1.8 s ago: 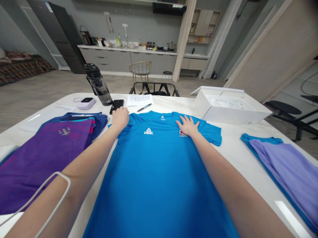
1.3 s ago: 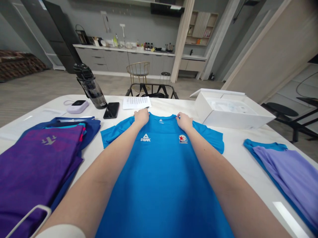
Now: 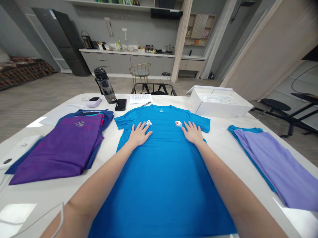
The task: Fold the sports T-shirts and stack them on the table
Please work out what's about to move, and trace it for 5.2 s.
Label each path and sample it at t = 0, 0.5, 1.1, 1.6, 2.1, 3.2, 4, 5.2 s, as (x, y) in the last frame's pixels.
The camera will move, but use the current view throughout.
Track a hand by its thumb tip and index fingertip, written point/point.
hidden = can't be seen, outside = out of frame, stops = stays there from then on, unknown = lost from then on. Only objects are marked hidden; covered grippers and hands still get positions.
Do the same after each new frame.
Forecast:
bright blue sports T-shirt: (163, 155) (164, 159) (165, 162) (169, 161) (167, 149) (149, 149) (150, 147) (154, 161)
left hand: (152, 132)/(150, 124) (155, 170)/(157, 154) (164, 200)/(165, 177) (176, 130)/(176, 124) (182, 110)/(182, 108) (155, 102)/(156, 110) (153, 106)/(153, 107) (160, 129)/(158, 122)
right hand: (181, 127)/(184, 122) (173, 162)/(173, 148) (193, 191)/(189, 173) (199, 124)/(199, 124) (208, 119)/(210, 119) (157, 105)/(157, 107) (176, 105)/(175, 106) (175, 146)/(173, 139)

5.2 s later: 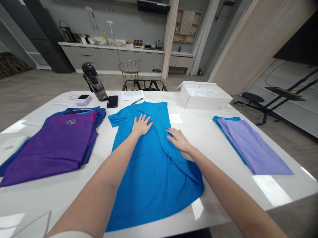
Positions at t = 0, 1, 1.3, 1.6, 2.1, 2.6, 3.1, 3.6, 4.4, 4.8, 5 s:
bright blue sports T-shirt: (149, 152) (147, 151) (146, 154) (146, 155) (145, 156) (146, 157) (146, 153) (145, 153) (141, 143) (143, 141) (151, 142)
left hand: (153, 123)/(150, 117) (168, 161)/(172, 155) (170, 170)/(179, 169) (164, 185)/(174, 184) (166, 211)/(170, 211) (172, 226)/(169, 215) (161, 188)/(161, 183) (119, 118)/(121, 117) (114, 111)/(112, 115) (133, 94)/(131, 99) (144, 99)/(146, 104)
right hand: (167, 136)/(165, 131) (186, 175)/(190, 173) (189, 196)/(185, 194) (191, 198)/(185, 184) (200, 207)/(190, 200) (196, 209)/(195, 207) (172, 177)/(176, 182) (142, 128)/(143, 130) (130, 107)/(129, 107) (138, 99)/(136, 99) (148, 102)/(148, 102)

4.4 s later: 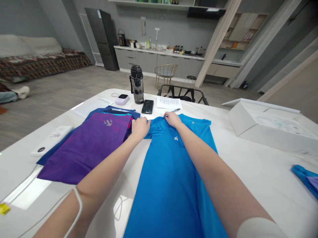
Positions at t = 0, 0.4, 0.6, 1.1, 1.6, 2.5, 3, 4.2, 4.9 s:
bright blue sports T-shirt: (171, 169) (179, 173) (186, 174) (191, 177) (188, 171) (192, 179) (195, 189) (207, 220) outside
left hand: (150, 121)/(147, 124) (185, 110)/(179, 115) (193, 117)/(191, 123) (196, 158)/(192, 147) (192, 148)/(192, 147) (208, 163)/(205, 149) (206, 162)/(205, 150) outside outside
right hand: (166, 117)/(164, 117) (178, 112)/(176, 111) (189, 117)/(188, 117) (186, 123)/(187, 125) (180, 120)/(181, 120) (201, 137)/(201, 130) (208, 171)/(204, 158) (165, 233)/(160, 219) outside

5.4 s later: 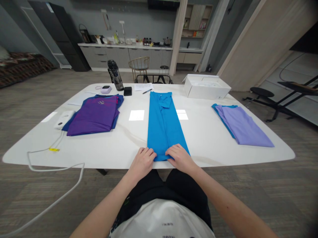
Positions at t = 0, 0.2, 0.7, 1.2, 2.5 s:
bright blue sports T-shirt: (165, 123) (165, 123) (165, 124) (166, 123) (164, 111)
left hand: (151, 158)/(155, 159) (149, 159)/(156, 160) (146, 150)/(155, 154) (151, 154)/(155, 158) (159, 108)/(157, 109)
right hand: (168, 157)/(166, 157) (169, 159)/(168, 159) (174, 156)/(170, 157) (192, 151)/(188, 156) (171, 110)/(175, 113)

